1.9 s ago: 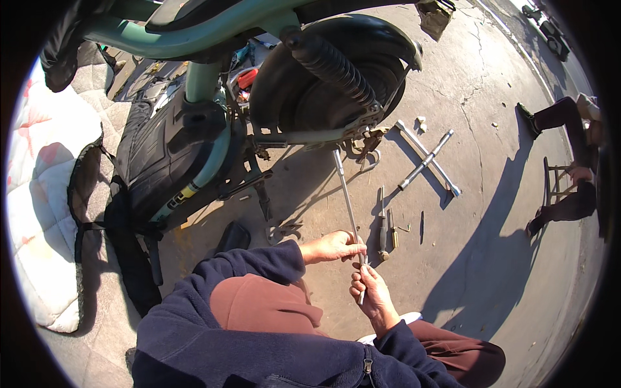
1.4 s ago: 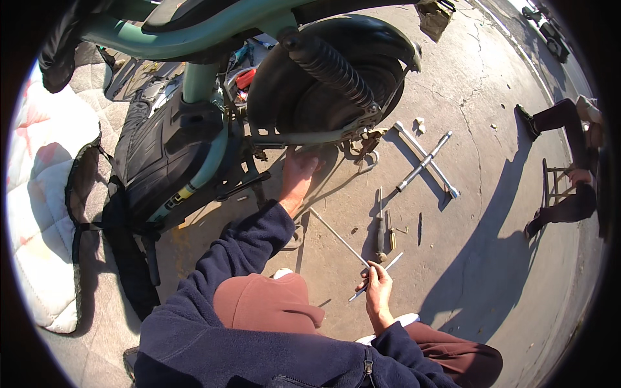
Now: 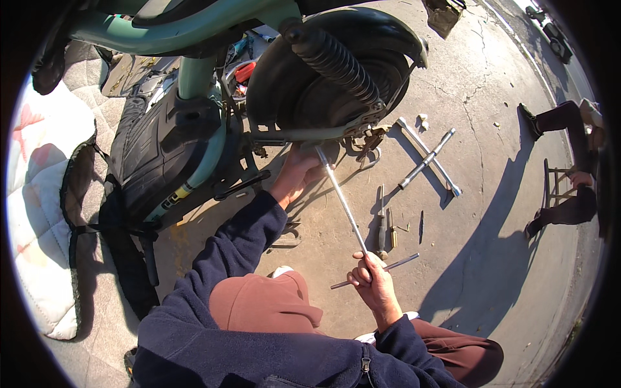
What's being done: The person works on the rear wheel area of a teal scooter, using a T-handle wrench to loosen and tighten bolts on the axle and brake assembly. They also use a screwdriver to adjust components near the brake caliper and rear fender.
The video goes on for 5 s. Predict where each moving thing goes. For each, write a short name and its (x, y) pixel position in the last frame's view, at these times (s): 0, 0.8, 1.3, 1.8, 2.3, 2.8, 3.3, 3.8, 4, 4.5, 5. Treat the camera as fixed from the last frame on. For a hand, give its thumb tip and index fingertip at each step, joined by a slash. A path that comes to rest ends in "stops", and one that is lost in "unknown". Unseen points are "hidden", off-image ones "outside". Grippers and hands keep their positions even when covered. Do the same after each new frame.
left hand: (318, 160)/(312, 135) (322, 158)/(311, 137) (324, 159)/(313, 139) (327, 159)/(310, 136) (330, 165)/(314, 139) (332, 163)/(312, 135) (331, 163)/(310, 134) (321, 149)/(318, 139) stops
right hand: (370, 254)/(356, 255) (361, 256)/(355, 253) (356, 264)/(358, 246) (380, 275)/(346, 280) (367, 269)/(357, 248) (396, 264)/(366, 266) (352, 274)/(349, 250) (352, 247)/(357, 252) (348, 245)/(348, 253) (346, 240)/(347, 248) (336, 237)/(347, 248)

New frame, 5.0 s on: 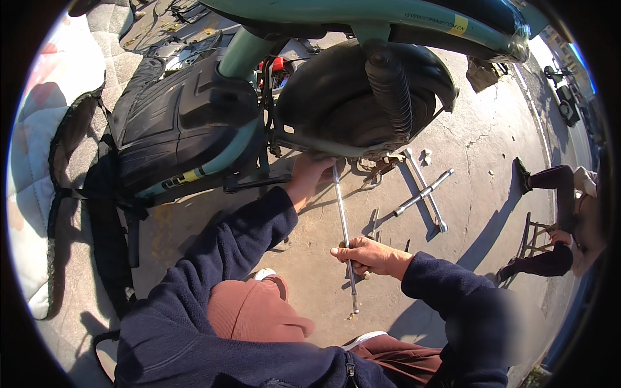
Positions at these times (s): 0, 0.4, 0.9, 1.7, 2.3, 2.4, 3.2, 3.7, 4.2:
T-handle socket wrench: (344, 228) (340, 245) (314, 270) (299, 247) (334, 250) stops
left hand: (333, 159)/(333, 153) (336, 172)/(330, 152) (281, 241)/(282, 237) (295, 261)/(294, 251) (304, 265)/(307, 246) (322, 270)/(326, 247) (358, 164)/(360, 161) (356, 167)/(358, 171) (334, 171)/(339, 174)
right hand: (333, 251)/(341, 263) (342, 278)/(346, 285) (334, 292)/(338, 290) (351, 245)/(349, 239) (417, 251)/(417, 246) (414, 245)/(413, 240) (401, 170)/(394, 172) (381, 157)/(376, 162) (372, 159)/(368, 164)

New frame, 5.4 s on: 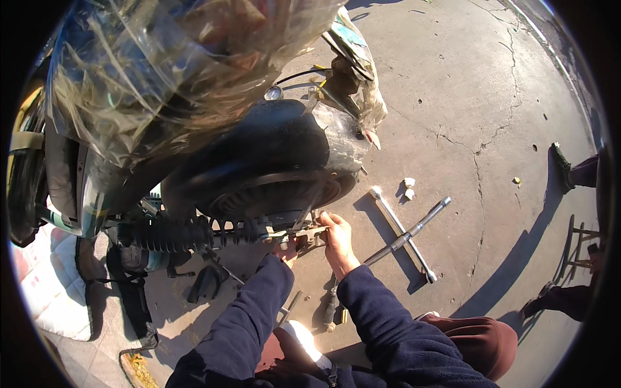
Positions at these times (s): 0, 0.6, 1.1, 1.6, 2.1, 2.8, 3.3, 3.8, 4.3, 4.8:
left hand: (292, 232)/(295, 228) (297, 229)/(300, 225) (294, 223)/(299, 217) (292, 219)/(301, 217) (279, 215)/(296, 215) (277, 218)/(294, 216) (272, 219)/(290, 216) (265, 229)/(277, 228) (265, 228)/(274, 229) (266, 231)/(275, 233)

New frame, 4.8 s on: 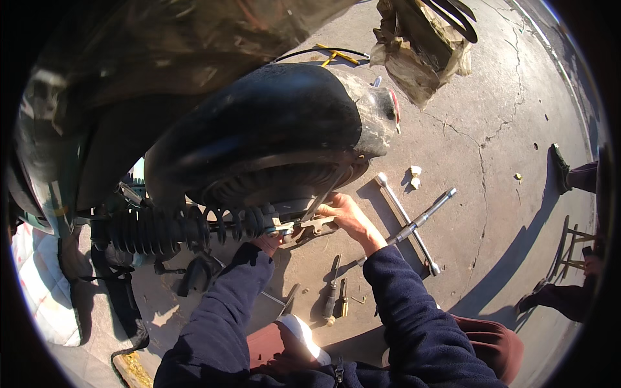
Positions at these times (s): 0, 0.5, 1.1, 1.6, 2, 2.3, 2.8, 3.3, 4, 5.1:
left hand: (260, 218)/(270, 220) (262, 210)/(274, 210) (265, 201)/(288, 203) (265, 198)/(287, 197) (265, 198)/(286, 198) (276, 202)/(295, 202) (273, 198)/(290, 199) (267, 197)/(290, 194) (266, 201)/(288, 198) (258, 201)/(275, 203)

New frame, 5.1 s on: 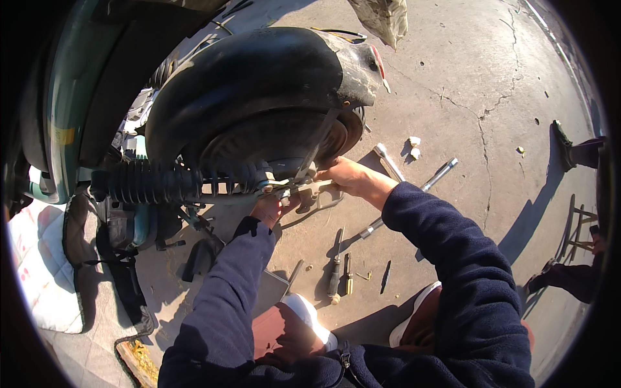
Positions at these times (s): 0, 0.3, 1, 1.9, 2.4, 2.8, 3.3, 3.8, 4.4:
left hand: (260, 181)/(277, 182) (272, 173)/(291, 171) (268, 173)/(288, 172) (267, 172)/(293, 172) (270, 174)/(290, 173) (266, 174)/(290, 175) (267, 172)/(292, 174) (267, 176)/(288, 174) (272, 179)/(288, 176)
right hand: (316, 175)/(312, 173) (316, 171)/(314, 178) (319, 181)/(317, 180) (316, 175)/(315, 178) (319, 172)/(316, 182) (317, 175)/(316, 180) (321, 171)/(317, 176) (320, 168)/(315, 168) (334, 167)/(323, 166)

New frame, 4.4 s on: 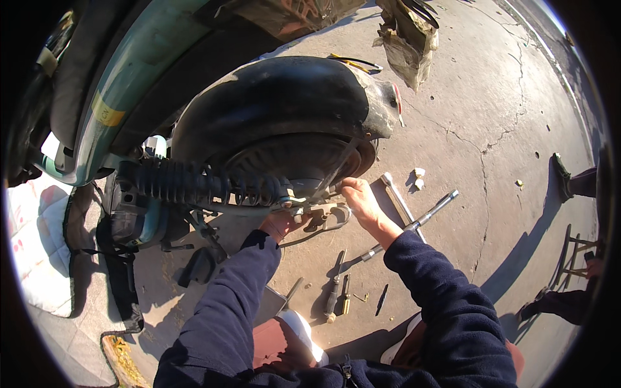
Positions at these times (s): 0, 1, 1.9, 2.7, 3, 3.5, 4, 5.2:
left hand: (280, 196)/(295, 196) (289, 200)/(302, 199) (284, 201)/(297, 202) (291, 204)/(304, 201) (292, 202)/(304, 201) (301, 210)/(308, 203) (304, 209)/(310, 201) (282, 195)/(301, 196)

